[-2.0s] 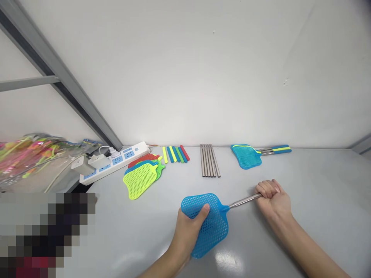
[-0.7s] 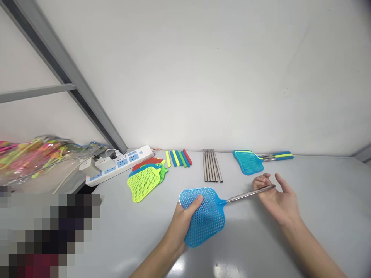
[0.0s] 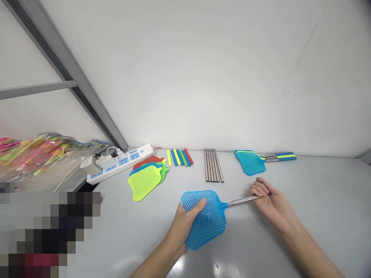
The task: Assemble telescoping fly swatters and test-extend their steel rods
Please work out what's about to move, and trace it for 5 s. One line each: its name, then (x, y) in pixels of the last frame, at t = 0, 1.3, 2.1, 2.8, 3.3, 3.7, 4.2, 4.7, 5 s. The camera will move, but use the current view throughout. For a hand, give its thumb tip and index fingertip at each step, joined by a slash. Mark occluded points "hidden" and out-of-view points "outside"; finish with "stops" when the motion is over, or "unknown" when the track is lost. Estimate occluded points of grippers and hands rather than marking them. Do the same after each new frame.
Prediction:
blue fly swatter with steel rod: (214, 212) (214, 214) (201, 202) (197, 207) (199, 208) (199, 208) (200, 207) (200, 207) (202, 210)
left hand: (204, 199)/(206, 199) (205, 202)/(205, 202) (183, 183)/(181, 175) (179, 182)/(183, 179) (175, 181)/(185, 181) (175, 180)/(186, 183) (175, 180)/(186, 180) (177, 181)/(190, 180) (181, 182)/(199, 190)
right hand: (260, 181)/(265, 181) (257, 182)/(264, 185) (252, 182)/(247, 190) (250, 210)/(250, 222) (252, 209)/(250, 221) (249, 206)/(248, 220) (251, 205)/(249, 219) stops

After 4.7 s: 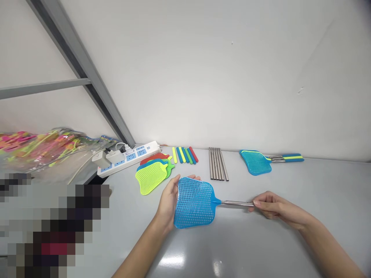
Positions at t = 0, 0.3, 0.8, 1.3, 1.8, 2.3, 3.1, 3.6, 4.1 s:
blue fly swatter with steel rod: (206, 202) (207, 205) (209, 201) (211, 190) (205, 188) (186, 206) (172, 212) stops
steel telescoping rod: (224, 164) (224, 164) (224, 164) (224, 164) (224, 164) (224, 164) (227, 164) (233, 162) (224, 163)
left hand: (183, 177)/(196, 176) (188, 178)/(205, 186) (189, 177)/(213, 185) (188, 179)/(209, 180) (212, 208)/(220, 188) (222, 209)/(227, 207) (208, 195)/(211, 188) (205, 194)/(209, 188) (210, 196)/(214, 192)
right hand: (255, 202)/(253, 216) (256, 202)/(254, 216) (258, 201)/(258, 215) (261, 197)/(255, 206) (254, 199)/(247, 207) (243, 211)/(248, 232) (247, 181)/(244, 174) (257, 178)/(252, 172) (247, 183)/(235, 179)

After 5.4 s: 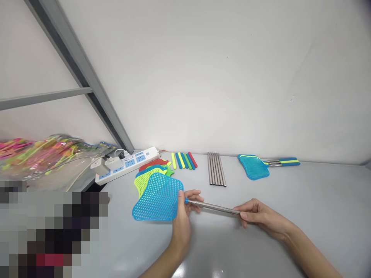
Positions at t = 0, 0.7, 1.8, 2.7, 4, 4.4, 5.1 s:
blue fly swatter with steel rod: (172, 198) (161, 206) (149, 206) (150, 207) (158, 204) stops
blue handle grip: (190, 161) (190, 161) (190, 156) (211, 148) (241, 189) stops
left hand: (183, 192)/(199, 194) (181, 193)/(197, 193) (170, 194)/(188, 192) (172, 194)/(188, 192) (178, 191)/(195, 191) stops
right hand: (241, 215)/(238, 221) (238, 183)/(226, 194) (196, 158)/(189, 157) (226, 150)/(220, 147) (258, 185)/(253, 182) (258, 186)/(251, 184) (262, 184)/(254, 181)

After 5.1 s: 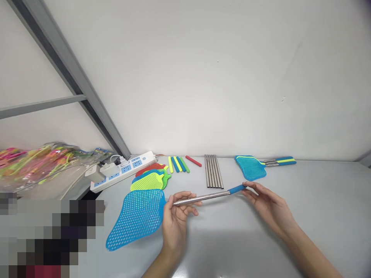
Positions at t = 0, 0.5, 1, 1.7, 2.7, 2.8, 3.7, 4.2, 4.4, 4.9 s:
blue fly swatter with steel rod: (152, 212) (154, 212) (157, 210) (163, 203) (173, 189) (174, 188) (182, 196) (184, 200) (185, 199) (186, 204)
blue handle grip: (237, 188) (236, 187) (241, 190) (247, 210) (243, 212) (243, 211) (248, 213) (249, 213) (248, 212) (244, 214)
left hand: (173, 196)/(189, 194) (176, 195)/(190, 193) (177, 195)/(192, 193) (171, 197)/(200, 198) (173, 189)/(181, 188) (176, 189)/(181, 186) (185, 196)/(192, 189) (188, 200)/(196, 191) (189, 200)/(198, 192) (191, 203)/(200, 196)
right hand: (258, 185)/(250, 183) (260, 185)/(252, 183) (259, 186)/(250, 181) (249, 192)/(239, 194) (241, 208)/(233, 213) (241, 205)/(239, 218) (246, 198)/(237, 201) (245, 197)/(238, 201) (244, 197)/(237, 200) (239, 201)/(232, 201)

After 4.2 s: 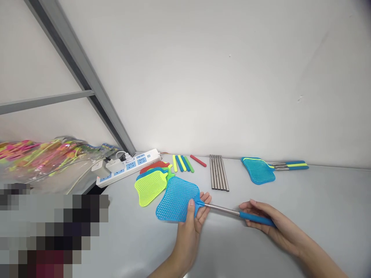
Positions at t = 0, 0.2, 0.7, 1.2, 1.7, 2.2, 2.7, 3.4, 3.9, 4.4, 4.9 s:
blue fly swatter with steel rod: (188, 201) (190, 200) (190, 204) (190, 206) (198, 195) (203, 206) (198, 202) (191, 202) (192, 202) (193, 205) (192, 208)
blue handle grip: (257, 219) (256, 218) (252, 220) (252, 221) (257, 213) (264, 216) (253, 197) (248, 201) stops
left hand: (192, 201)/(201, 192) (194, 201)/(202, 194) (196, 205)/(205, 197) (197, 206)/(205, 200) (186, 193)/(190, 184) (191, 190)/(188, 180) (187, 190)/(179, 181) (193, 194)/(179, 182) (196, 201)/(182, 183) (193, 195)/(183, 187) (191, 192)/(181, 188)
right hand: (253, 201)/(245, 205) (252, 202)/(244, 205) (246, 206)/(239, 205) (247, 208)/(239, 206) (256, 213)/(246, 208) (264, 214)/(251, 210) (269, 193)/(257, 191) (266, 195)/(262, 215) (266, 193)/(263, 212) (264, 193)/(274, 212) (263, 194)/(273, 212)

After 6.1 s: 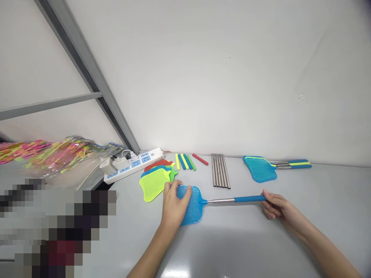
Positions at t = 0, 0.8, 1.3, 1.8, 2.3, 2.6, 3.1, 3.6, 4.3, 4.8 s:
blue fly swatter with steel rod: (195, 203) (196, 201) (198, 200) (207, 200) (211, 193) (211, 183) (213, 180) (212, 179) (201, 180) (197, 181)
blue handle grip: (250, 198) (251, 198) (253, 196) (261, 192) (267, 189) (269, 186) (270, 186) (269, 186) (256, 189) (254, 191)
left hand: (189, 187)/(184, 186) (175, 182)/(178, 179) (173, 183)/(177, 179) (184, 188)/(184, 173) (191, 197)/(192, 173) (192, 189)/(192, 174) (193, 191)/(193, 175) (193, 187)/(192, 174) (196, 192)/(180, 173) (197, 190)/(175, 175)
right hand: (263, 191)/(273, 208) (266, 189)/(273, 207) (267, 188)/(272, 206) (275, 184)/(280, 201) (283, 182)/(285, 198) (285, 183)/(288, 196) (286, 183)/(289, 195) (284, 183)/(288, 195) (273, 185)/(274, 201) (270, 187)/(272, 203)

